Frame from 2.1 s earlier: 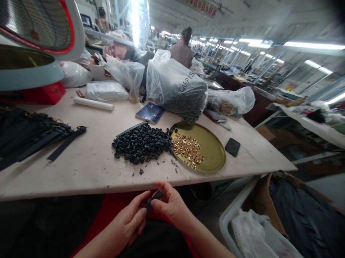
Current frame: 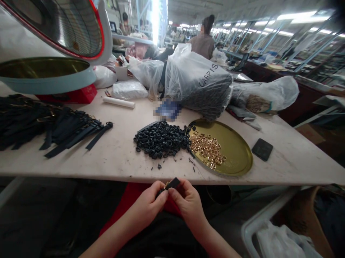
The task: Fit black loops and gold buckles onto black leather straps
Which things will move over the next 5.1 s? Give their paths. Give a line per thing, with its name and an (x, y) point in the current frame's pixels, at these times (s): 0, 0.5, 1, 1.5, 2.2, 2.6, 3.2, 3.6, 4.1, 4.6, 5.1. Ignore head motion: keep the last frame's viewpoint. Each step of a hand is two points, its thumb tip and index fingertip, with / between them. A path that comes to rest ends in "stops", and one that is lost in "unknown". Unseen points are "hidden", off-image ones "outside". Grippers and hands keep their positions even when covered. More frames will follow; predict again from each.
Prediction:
black leather strap: (169, 186) (171, 183) (171, 186) (163, 173) (161, 171) (164, 163) (170, 165) (167, 179) (164, 195) (164, 200) (165, 193)
gold buckle: (167, 186) (166, 184) (166, 182) hidden hidden hidden hidden (166, 178) hidden hidden hidden
black loop: hidden hidden hidden hidden (173, 152) (180, 157) (174, 160) (170, 172) (168, 196) (168, 201) (170, 188)
left hand: (169, 192)/(168, 198) (173, 184)/(168, 193) (171, 185)/(165, 190) (165, 172)/(165, 177) (161, 175)/(161, 181) (164, 166)/(165, 169) (170, 163)/(171, 171) (167, 177)/(170, 170) (166, 196)/(162, 193) (168, 210)/(168, 206) (165, 195)/(166, 192)
right hand: (170, 189)/(170, 187) (173, 178)/(173, 184) (170, 184)/(173, 184) (178, 154)/(177, 156) (174, 154)/(174, 155) (181, 155)/(179, 156) (175, 159)/(176, 162) (171, 173)/(172, 171) (167, 196)/(166, 196) (168, 191)/(173, 189) (164, 190)/(170, 189)

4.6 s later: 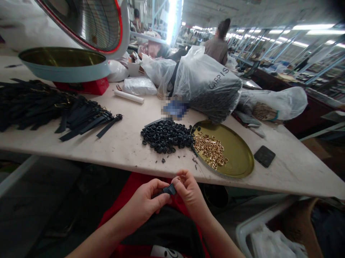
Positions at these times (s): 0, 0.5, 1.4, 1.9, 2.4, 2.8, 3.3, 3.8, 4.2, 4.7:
black leather strap: (167, 190) (167, 184) (163, 177) (160, 183) (112, 134) (97, 128) stops
black loop: (172, 188) (174, 179) (163, 171) hidden hidden hidden hidden hidden hidden hidden
black leather strap: (156, 122) (156, 122) (156, 122) (156, 122) (156, 122) (162, 117) (161, 122) (161, 158) (170, 162) (169, 165)
black loop: hidden hidden hidden hidden hidden hidden hidden (174, 154) (179, 159) (179, 159)
left hand: (172, 195)/(172, 193) (169, 184)/(169, 182) (161, 173)/(165, 173) (152, 183)/(158, 190) (116, 134)/(114, 135) (158, 116)/(156, 118) (155, 125)/(155, 124) (160, 163)/(160, 159) (167, 164)/(164, 170) (166, 166)/(163, 173)
right hand: (173, 180)/(177, 179) (169, 180)/(173, 180) (166, 170)/(167, 173) (161, 179)/(155, 178) (161, 157)/(162, 149) (171, 155)/(168, 155) (175, 147)/(173, 147) (176, 154)/(179, 156) (180, 156)/(180, 158) (180, 156)/(179, 159)

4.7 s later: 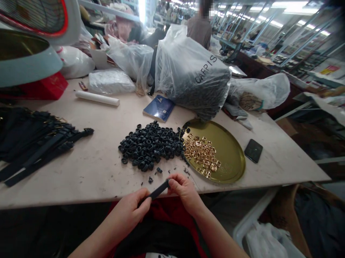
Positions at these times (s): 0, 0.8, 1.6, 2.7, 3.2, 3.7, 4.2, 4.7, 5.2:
black leather strap: (157, 191) (160, 194) (157, 201) (154, 191) (162, 192) (157, 187) (161, 192) (163, 195) (161, 212)
black loop: (169, 183) (171, 193) (164, 204) hidden hidden hidden hidden hidden hidden
gold buckle: hidden hidden hidden (191, 166) (191, 168) (164, 201) (156, 196) (156, 203) (154, 216)
left hand: (152, 199)/(149, 209) (155, 202)/(156, 211) (153, 211)/(156, 216) (157, 204)/(155, 203) (164, 205)/(162, 211) (154, 199)/(155, 208) (156, 203)/(160, 208) (160, 203)/(158, 213) (158, 220)/(157, 231)
right hand: (169, 181)/(168, 181) (174, 197)/(171, 185) (169, 202)/(167, 193) (191, 170)/(190, 169) (191, 168)/(192, 172) (164, 204)/(165, 193) (158, 196)/(160, 192) (166, 192)/(165, 200) (162, 221)/(165, 224)

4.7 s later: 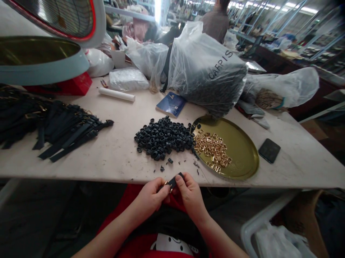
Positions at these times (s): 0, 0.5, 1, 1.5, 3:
black leather strap: (174, 181) (172, 198) (167, 193) (161, 166) (163, 201)
gold buckle: (168, 186) (166, 196) (164, 193) hidden hidden
black loop: hidden hidden hidden (171, 162) (168, 201)
left hand: (172, 185)/(170, 194) (170, 199)/(169, 208) (169, 197)/(166, 193) (161, 168)/(163, 171) (165, 200)/(161, 200)
right hand: (177, 177)/(176, 184) (173, 201)/(175, 204) (171, 190)/(169, 196) (168, 166)/(172, 166) (167, 203)/(166, 202)

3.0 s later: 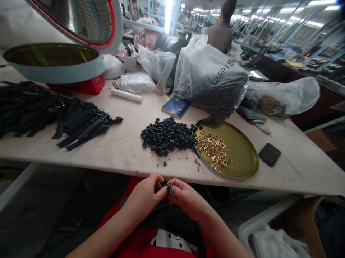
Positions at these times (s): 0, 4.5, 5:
right hand: (169, 188)/(168, 189) outside outside

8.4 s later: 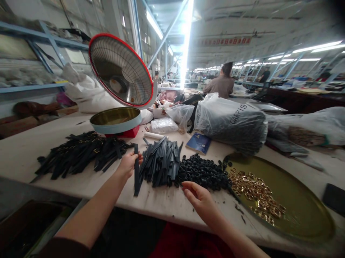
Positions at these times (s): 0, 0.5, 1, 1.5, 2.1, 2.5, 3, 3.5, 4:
black leather strap: (136, 169) (202, 223) (203, 213) (207, 197) (220, 214) (224, 218) (226, 210) (229, 204) (227, 216)
black loop: hidden hidden (236, 190) (218, 189) (225, 207) (228, 214) (231, 205) (227, 206) hidden
left hand: (140, 153)/(142, 150) (198, 200)/(201, 194) (206, 200)/(206, 197) (208, 199)/(209, 208) (218, 217)/(218, 231) (222, 223)/(222, 233) (223, 214)/(218, 202) (228, 216)/(222, 200) (229, 219)/(227, 225)
right hand: (185, 190)/(182, 185) (201, 219)/(208, 234) (237, 193)/(235, 193) (219, 190)/(220, 193) (229, 207)/(227, 207) (231, 212)/(225, 209) (236, 203)/(235, 201) (234, 206)/(230, 200) (269, 210)/(273, 214)

